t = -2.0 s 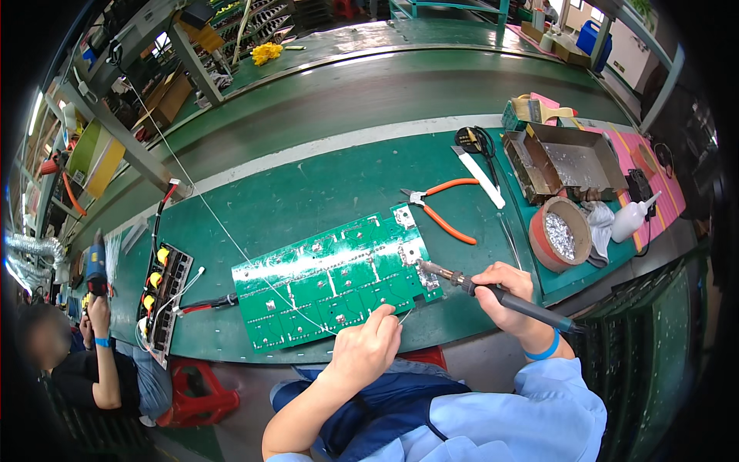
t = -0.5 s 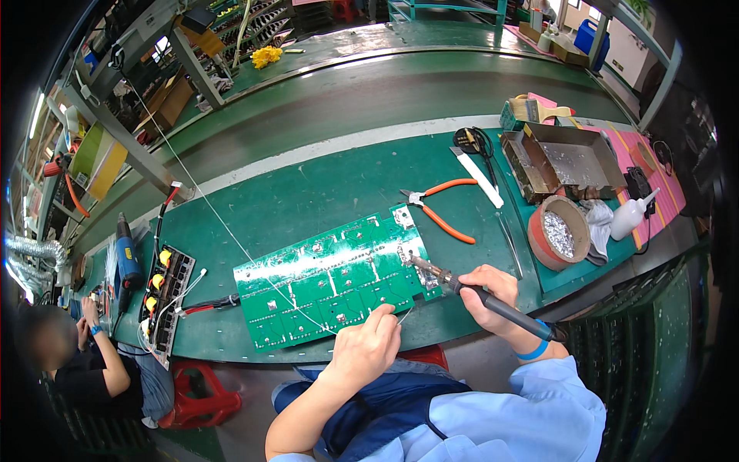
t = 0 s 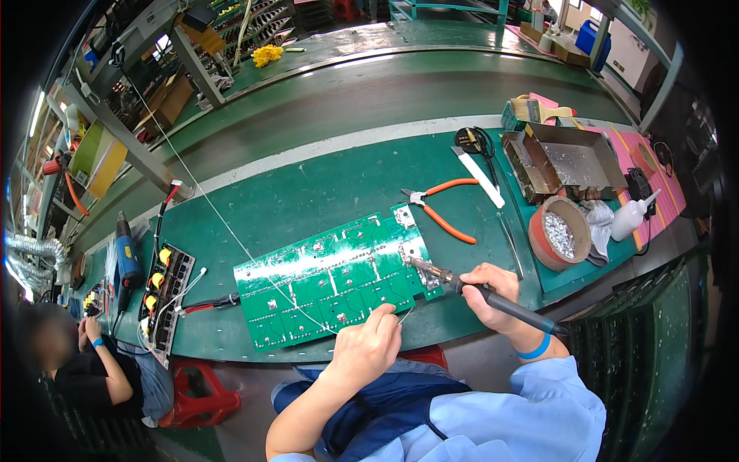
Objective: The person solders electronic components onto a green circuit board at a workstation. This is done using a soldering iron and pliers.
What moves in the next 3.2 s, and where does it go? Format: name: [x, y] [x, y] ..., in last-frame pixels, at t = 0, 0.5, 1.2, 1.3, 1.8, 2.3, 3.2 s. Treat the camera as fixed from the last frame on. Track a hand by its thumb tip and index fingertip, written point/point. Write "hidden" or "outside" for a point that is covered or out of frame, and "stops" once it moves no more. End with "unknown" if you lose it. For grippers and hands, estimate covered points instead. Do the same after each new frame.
soldering iron: [487, 297] [489, 308] [509, 289] [505, 293] [498, 297] [501, 284] [501, 284]
solder wire: hidden [228, 228] [235, 227] [239, 223] [240, 226] [243, 221] [243, 220]
right hand: [463, 289]/[465, 280] [464, 302]/[466, 293] [493, 285]/[490, 279] [489, 290]/[485, 283] [477, 291]/[476, 284] [483, 278]/[479, 274] [483, 282]/[481, 275]

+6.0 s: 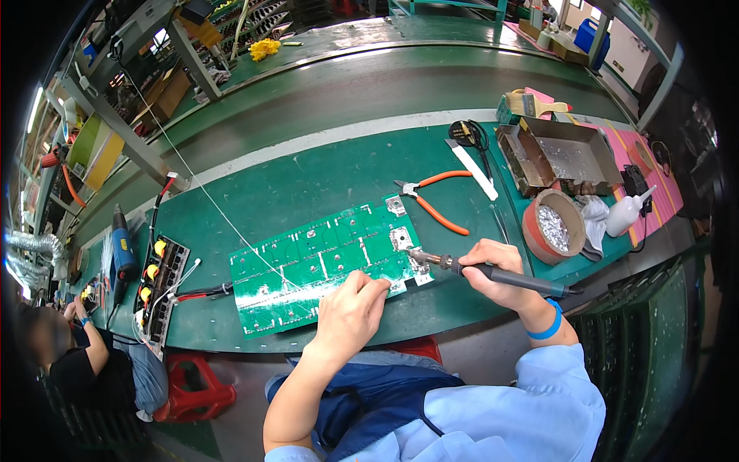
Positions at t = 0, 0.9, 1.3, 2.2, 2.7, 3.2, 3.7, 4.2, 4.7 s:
green circuit board with cables: [328, 267] [328, 267] [328, 267] [328, 267] [327, 266] [329, 261] [319, 257] [276, 185] [306, 286]
soldering iron: [488, 271] [493, 271] [551, 240] [581, 187] stops
solder wire: hidden [225, 217] [221, 214] [179, 249] [194, 245] stops
right hand: [464, 272]/[463, 262] [471, 267]/[470, 258] [542, 231]/[553, 228] [590, 187]/[576, 182] [434, 186]/[427, 183] [374, 193]/[375, 196] [447, 214]/[439, 207] [476, 264]/[468, 258] [392, 307]/[381, 297]

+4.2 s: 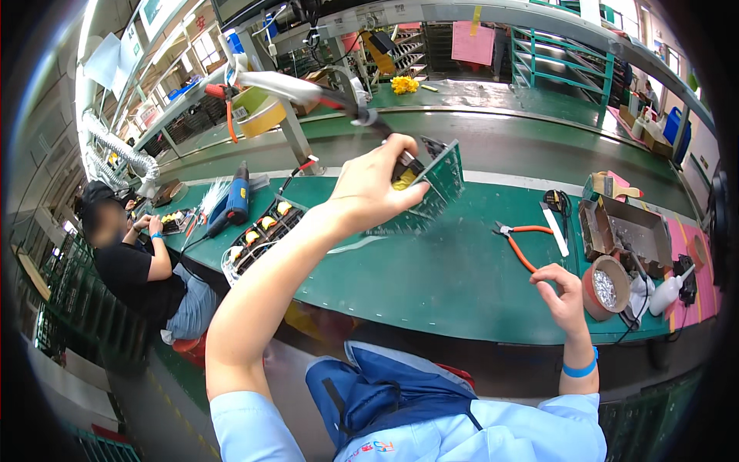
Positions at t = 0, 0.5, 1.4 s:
green circuit board with cables: [430, 185] [416, 268] [401, 279]
left hand: [420, 189]/[409, 156] [394, 317]/[406, 305] [332, 371]/[333, 368]
right hand: [540, 285]/[535, 279] [473, 301]/[469, 288] [429, 267]/[395, 257]

